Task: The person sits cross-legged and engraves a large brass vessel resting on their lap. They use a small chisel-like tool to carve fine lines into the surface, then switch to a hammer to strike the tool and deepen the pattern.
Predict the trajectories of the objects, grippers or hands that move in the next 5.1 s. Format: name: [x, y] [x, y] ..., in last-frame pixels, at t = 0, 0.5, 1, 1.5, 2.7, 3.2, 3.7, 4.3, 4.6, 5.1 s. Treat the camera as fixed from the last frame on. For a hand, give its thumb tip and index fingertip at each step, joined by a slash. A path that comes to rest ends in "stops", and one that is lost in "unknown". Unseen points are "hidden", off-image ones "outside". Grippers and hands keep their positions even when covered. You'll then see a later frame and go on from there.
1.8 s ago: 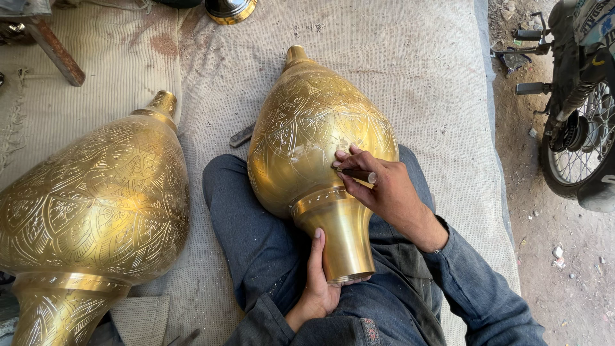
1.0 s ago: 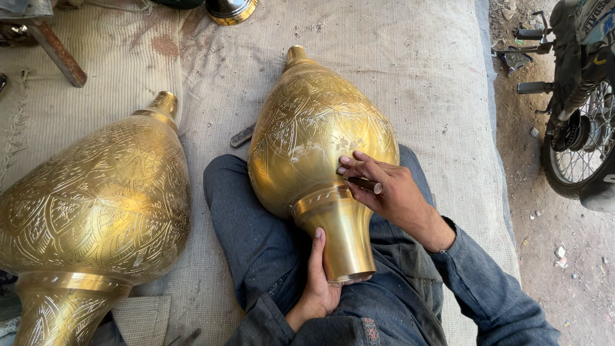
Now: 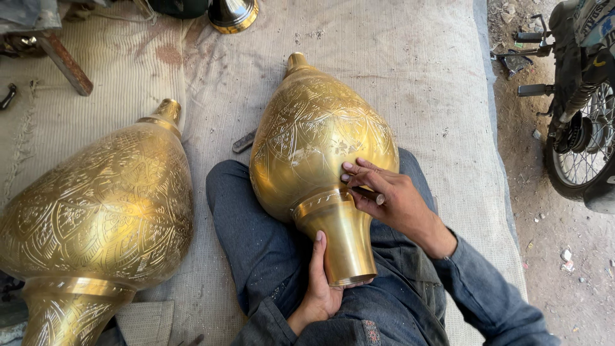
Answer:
small engraving chisel: [365, 193] [386, 161] [378, 163] [378, 166] [368, 187] [365, 192] [362, 195] [358, 199] [363, 196] [369, 232]
left hand: [316, 236]/[345, 232] [310, 238]/[340, 231] [309, 237]/[338, 229] [310, 238]/[336, 231] [310, 237]/[338, 229] [311, 238]/[337, 232] [310, 239]/[336, 232] [308, 238]/[335, 230] [309, 238]/[338, 229] [298, 231]/[335, 218]
right hand: [353, 197]/[351, 182] [373, 162]/[380, 154] [363, 160]/[370, 154] [363, 163]/[368, 159] [353, 182]/[360, 178] [350, 187]/[359, 182] [348, 190]/[356, 185] [343, 194]/[350, 189] [349, 193]/[355, 187] [360, 233]/[363, 226]

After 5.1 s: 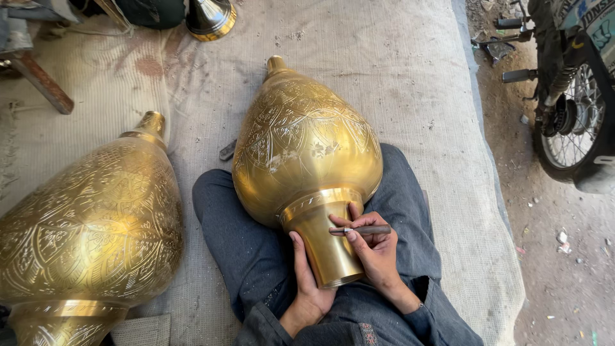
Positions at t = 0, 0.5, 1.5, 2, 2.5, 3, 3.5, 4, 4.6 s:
small engraving chisel: [360, 231] [347, 238] [341, 165] [336, 162] [338, 168] [341, 177] [348, 187] [352, 193] [353, 193]
left hand: [289, 235]/[327, 219] [308, 251]/[319, 228] [306, 244]/[330, 233] [310, 243]/[331, 234] [308, 243]/[330, 235] stops
right hand: [351, 233]/[353, 225] [336, 245]/[338, 239] [326, 168]/[330, 156] [320, 165]/[331, 154] [325, 175]/[332, 160] [328, 182]/[333, 169] [333, 192]/[334, 180] [337, 200]/[336, 178] [339, 201]/[334, 173]

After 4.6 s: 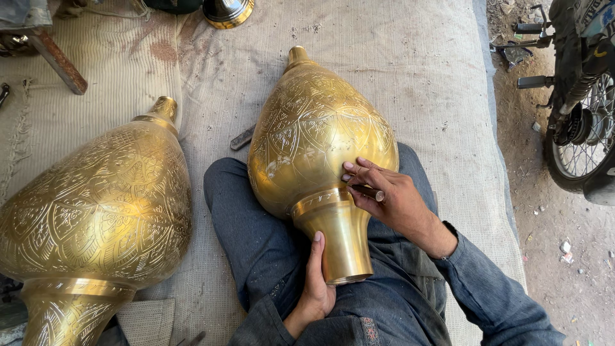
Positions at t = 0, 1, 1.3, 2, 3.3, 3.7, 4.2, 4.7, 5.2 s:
small engraving chisel: [365, 190] [381, 162] [381, 162] [378, 172] [368, 190] [365, 193] [363, 195] stops
right hand: [350, 197]/[347, 169] [365, 158]/[370, 153] [365, 158]/[369, 154] [362, 167]/[368, 163] [354, 183]/[362, 179] [350, 187]/[359, 183] [348, 188]/[356, 183] stops

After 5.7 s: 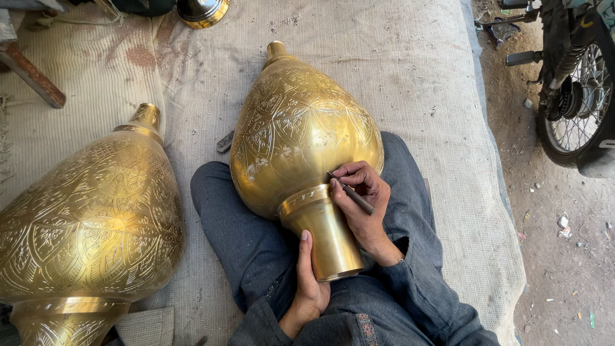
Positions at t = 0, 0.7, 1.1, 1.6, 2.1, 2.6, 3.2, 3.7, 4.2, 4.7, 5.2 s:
small engraving chisel: [351, 192] [346, 192] [363, 238] [357, 238] [367, 187] [335, 151] [336, 155] [340, 167] [347, 176] [353, 182] [364, 163]
right hand: [334, 183]/[340, 183] [327, 187]/[332, 186] [342, 232]/[347, 229] [336, 240]/[344, 233] [354, 187]/[349, 179] [320, 155]/[327, 142] [319, 162]/[329, 149] [326, 173]/[333, 156] [331, 180]/[333, 167] [337, 186]/[337, 166] [347, 171]/[348, 156]

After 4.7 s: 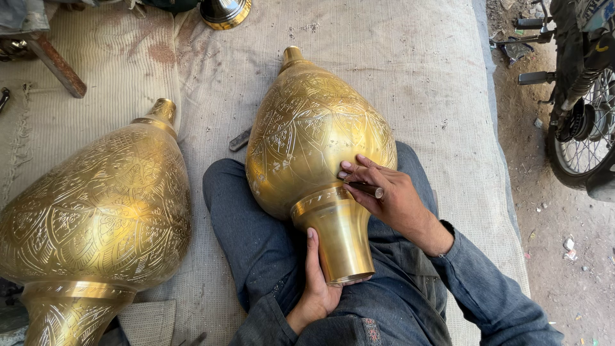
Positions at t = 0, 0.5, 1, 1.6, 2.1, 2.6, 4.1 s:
small engraving chisel: [363, 187] [375, 170] [380, 155] [375, 170] [371, 180] [365, 189] [376, 153]
right hand: [347, 191]/[348, 171] [358, 177]/[360, 162] [364, 153]/[370, 148] [360, 165]/[368, 158] [356, 175]/[363, 169] [352, 183]/[360, 178] [359, 154]/[367, 148]

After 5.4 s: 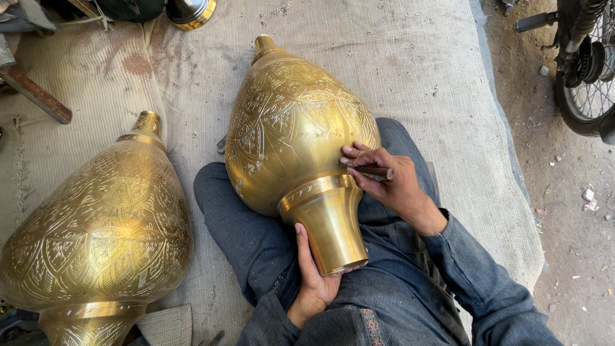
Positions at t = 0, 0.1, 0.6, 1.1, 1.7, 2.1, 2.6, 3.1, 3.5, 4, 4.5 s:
small engraving chisel: [367, 169] [368, 170] [365, 209] [349, 210] [343, 141] [349, 142] [348, 155] [345, 171] [343, 176] [340, 181] [365, 212]
left hand: [293, 229]/[333, 214] [293, 228]/[333, 214] [292, 229]/[331, 212] [302, 230]/[352, 215] [302, 227]/[356, 213] [304, 228]/[360, 214] [303, 229]/[355, 211] [303, 230]/[355, 210] [303, 231]/[353, 209] [302, 230]/[352, 210] [292, 223]/[334, 206]
right hand: [350, 172]/[357, 160] [351, 175]/[354, 161] [350, 213]/[355, 208] [336, 217]/[340, 209] [326, 142]/[334, 133] [329, 142]/[340, 136] [331, 154]/[339, 147] [328, 168]/[337, 162] [326, 174]/[335, 167] [324, 180]/[330, 173] [359, 206]/[349, 199]

